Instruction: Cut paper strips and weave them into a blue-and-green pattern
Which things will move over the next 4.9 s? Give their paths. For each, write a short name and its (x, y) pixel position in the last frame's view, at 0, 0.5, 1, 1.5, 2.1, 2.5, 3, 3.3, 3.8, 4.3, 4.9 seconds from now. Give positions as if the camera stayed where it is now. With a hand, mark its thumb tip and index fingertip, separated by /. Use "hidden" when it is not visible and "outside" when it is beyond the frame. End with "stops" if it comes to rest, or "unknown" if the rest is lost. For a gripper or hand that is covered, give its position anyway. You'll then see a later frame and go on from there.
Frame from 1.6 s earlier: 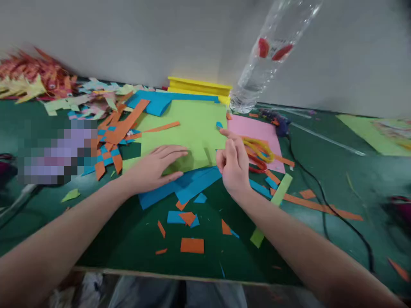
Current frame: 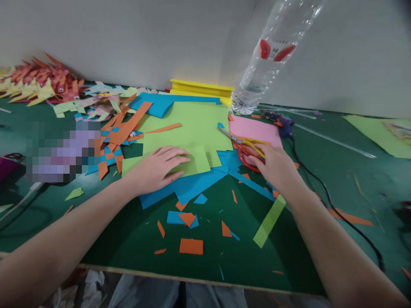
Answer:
scissors with red and yellow handles: (244, 145) (252, 135) (261, 135) (254, 151) (246, 170) (247, 172) (240, 176) (241, 176) (243, 176) (239, 177) (231, 176)
left hand: (184, 172)/(189, 162) (180, 165)/(188, 162) (180, 168)/(188, 163) (179, 165)/(188, 161) (181, 169)/(188, 161) stops
right hand: (250, 155)/(250, 146) (257, 147)/(260, 134) (253, 149)/(259, 134) unknown

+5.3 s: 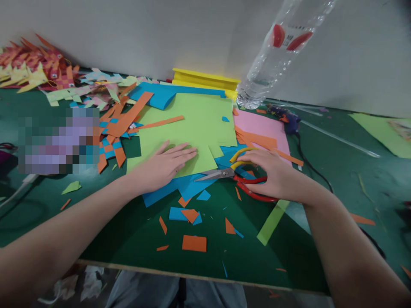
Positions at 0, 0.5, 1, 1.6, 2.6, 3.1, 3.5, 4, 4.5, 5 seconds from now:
scissors with red and yellow handles: (238, 174) (242, 174) (235, 174) (232, 179) (224, 185) (232, 186) (233, 183) (232, 184) (227, 183) (232, 180)
folded light green paper piece: (177, 160) (176, 165) (179, 169) (179, 169) (179, 169) (179, 169) (180, 168) (180, 169) (185, 171) (186, 170)
left hand: (184, 163)/(197, 156) (178, 156)/(195, 151) (175, 161)/(200, 160) (176, 161)/(200, 158) (178, 160)/(200, 159) (178, 161)/(200, 158) (179, 161)/(200, 158) (179, 160)/(200, 157) (183, 156)/(199, 154) (191, 167)/(200, 158)
right hand: (243, 183)/(235, 166) (248, 184)/(238, 166) (241, 183)/(233, 165) (235, 187)/(229, 171) (230, 194)/(222, 178) (241, 194)/(231, 176) (240, 192)/(232, 175) (239, 191)/(231, 176) stops

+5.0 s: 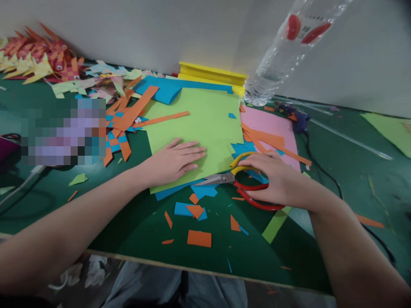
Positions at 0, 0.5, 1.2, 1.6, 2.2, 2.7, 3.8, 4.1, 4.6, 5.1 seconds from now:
scissors with red and yellow handles: (238, 178) (232, 179) (229, 182) (225, 183) (222, 187) (217, 186) (208, 191) (210, 187) (209, 186) (206, 186)
left hand: (197, 164)/(205, 155) (198, 161)/(207, 155) (197, 160)/(208, 155) (197, 160)/(208, 155) (196, 160)/(208, 155) (196, 160)/(207, 155) (197, 160)/(208, 155) (196, 160)/(208, 155) (191, 158)/(210, 157) (191, 158)/(209, 157)
right hand: (243, 189)/(236, 172) (237, 189)/(233, 168) (235, 191)/(229, 174) (233, 192)/(224, 174) (227, 198)/(221, 179) (222, 196)/(216, 177) (212, 203)/(210, 184) (217, 195)/(213, 175) (216, 194)/(212, 172) (213, 194)/(208, 174)

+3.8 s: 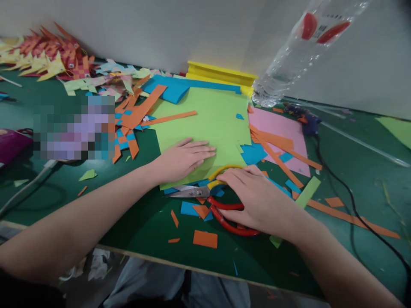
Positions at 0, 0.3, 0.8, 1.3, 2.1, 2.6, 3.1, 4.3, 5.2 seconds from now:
scissors with red and yellow handles: (215, 192) (217, 188) (215, 187) (213, 186) (211, 188) (210, 188) (208, 189) (268, 144) (266, 144)
left hand: (203, 160)/(214, 156) (202, 160)/(214, 156) (198, 158)/(216, 158) (197, 158)/(216, 158) (195, 159)/(216, 158) (195, 160)/(216, 158) (196, 160)/(217, 158) (194, 149)/(202, 139) (201, 181)/(212, 154)
right hand: (218, 204)/(217, 185) (224, 197)/(220, 176) (223, 195)/(219, 173) (220, 195)/(215, 175) (218, 196)/(213, 178) (217, 197)/(212, 179) (214, 198)/(211, 181) (268, 158)/(274, 143) (233, 184)/(227, 160)

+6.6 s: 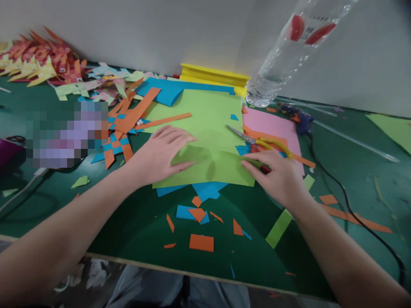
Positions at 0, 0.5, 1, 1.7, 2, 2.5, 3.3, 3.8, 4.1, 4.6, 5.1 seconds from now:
folded light green paper piece: (205, 163) (206, 166) (205, 169) (206, 171) (207, 172) (208, 175) (208, 172) (208, 167) (207, 163) (215, 167) (214, 178)
left hand: (196, 163)/(195, 141) (191, 166)/(197, 158) (189, 165)/(194, 171) (193, 184)/(190, 174) (195, 186)/(192, 176) (192, 184)/(195, 171) (191, 168)/(202, 161) (191, 164)/(198, 157) (198, 169)/(197, 152) (203, 170)/(207, 159) (213, 177)/(218, 158)
right hand: (244, 162)/(240, 160) (239, 165)/(233, 167) (238, 174)/(236, 181) (235, 184)/(233, 182) (235, 185)/(232, 181) (234, 185)/(231, 176) (235, 178)/(230, 167) (240, 170)/(236, 170) (244, 166)/(238, 167) (239, 170)/(234, 153) (228, 179)/(227, 185)

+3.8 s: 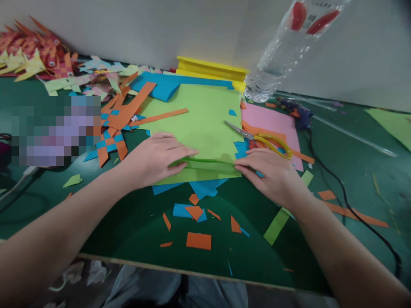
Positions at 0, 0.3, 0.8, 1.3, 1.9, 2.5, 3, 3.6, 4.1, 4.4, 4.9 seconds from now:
folded light green paper piece: (205, 163) (205, 160) (212, 164) (212, 175) (213, 176) (213, 177) (214, 176) (214, 179) stops
left hand: (188, 161)/(195, 154) (195, 166)/(194, 148) (200, 167)/(205, 156) (210, 175)/(216, 154) (208, 175)/(203, 176) (209, 176)/(202, 177) (210, 183)/(208, 174) (210, 185)/(201, 189) (209, 187)/(202, 189) (207, 187)/(198, 192) (209, 187)/(199, 187)
right hand: (238, 167)/(234, 166) (242, 162)/(236, 164) (237, 167)/(232, 149) (226, 175)/(225, 182) (228, 175)/(227, 181) (227, 175)/(226, 180) (228, 174)/(227, 181) (228, 175)/(226, 182) (229, 176)/(228, 182) (228, 178)/(226, 185) (226, 178)/(225, 184)

